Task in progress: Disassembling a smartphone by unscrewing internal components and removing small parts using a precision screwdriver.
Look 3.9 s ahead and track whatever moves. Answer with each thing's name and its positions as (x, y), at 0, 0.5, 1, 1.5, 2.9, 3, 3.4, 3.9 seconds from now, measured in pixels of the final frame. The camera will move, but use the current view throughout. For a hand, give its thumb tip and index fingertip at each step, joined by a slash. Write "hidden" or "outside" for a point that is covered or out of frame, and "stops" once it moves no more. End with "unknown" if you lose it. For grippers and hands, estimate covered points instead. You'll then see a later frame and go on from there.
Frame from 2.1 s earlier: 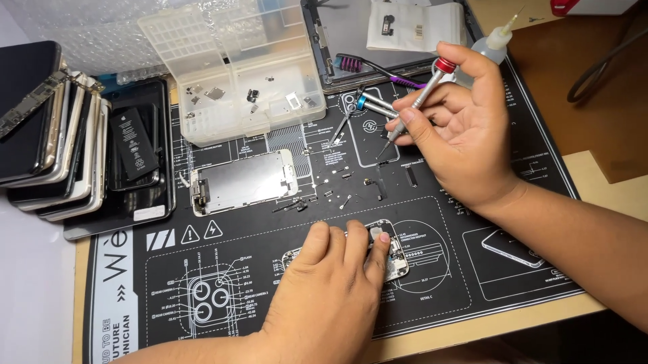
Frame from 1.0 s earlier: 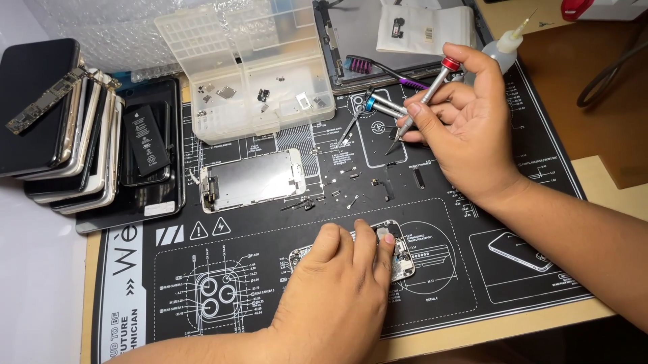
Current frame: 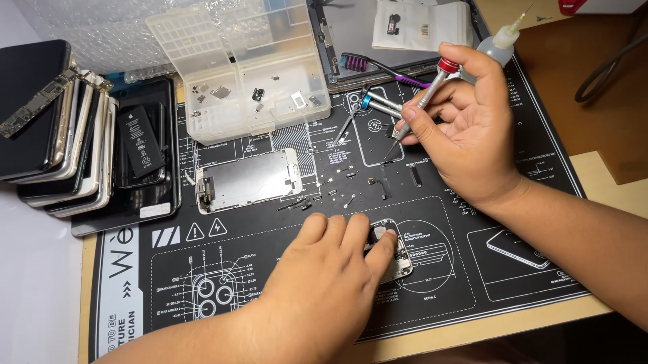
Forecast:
silver precision screwdriver with red cap: (420, 105) (422, 105) (421, 106) (421, 105) (406, 238) (403, 240) stops
left hand: (367, 278)/(386, 231) (345, 290)/(384, 232) (368, 267)/(404, 218) (361, 270)/(362, 254) (346, 279)/(371, 241) (344, 282)/(369, 243) (341, 289)/(373, 237) (344, 283)/(375, 238)
right hand: (407, 113)/(443, 53) (409, 112)/(445, 54) (407, 112)/(442, 53) (409, 112)/(444, 54) (392, 251)/(421, 225) (391, 251)/(410, 224) (391, 248)/(407, 222) (388, 248)/(405, 219)

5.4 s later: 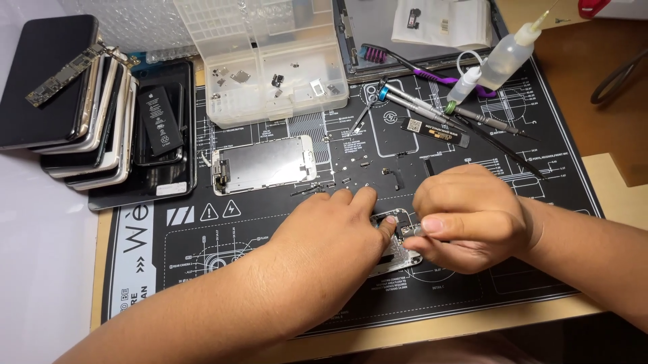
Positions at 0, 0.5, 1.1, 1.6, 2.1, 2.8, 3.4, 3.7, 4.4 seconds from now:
silver precision screwdriver with red cap: (413, 232) (418, 233) (416, 236) (421, 228) (415, 236) (427, 109) (423, 107) (427, 106) (433, 108)
left hand: (351, 272)/(384, 226) (351, 272)/(389, 220) (350, 272)/(386, 222) (354, 261)/(386, 234) (363, 249)/(381, 233) (372, 263)/(380, 238) (372, 266)/(380, 236) (371, 270)/(386, 225) (368, 272)/(384, 226)
right hand: (412, 242)/(424, 226) (426, 238)/(425, 225) (426, 243)/(423, 232) (427, 232)/(430, 209) (423, 241)/(425, 225) (423, 118)/(455, 73) (420, 118)/(447, 72) (424, 116)/(449, 69) (430, 113)/(455, 65)

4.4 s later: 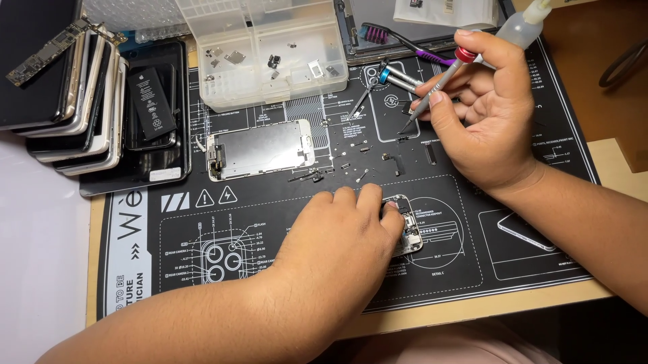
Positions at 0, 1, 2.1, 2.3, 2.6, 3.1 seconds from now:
silver precision screwdriver with red cap: (436, 89) (442, 76) (434, 75) stops
right hand: (433, 95)/(461, 42) (427, 73)/(472, 27) (428, 76)/(466, 28) (428, 77)/(462, 29) (431, 75)/(465, 28) (433, 75)/(467, 26)

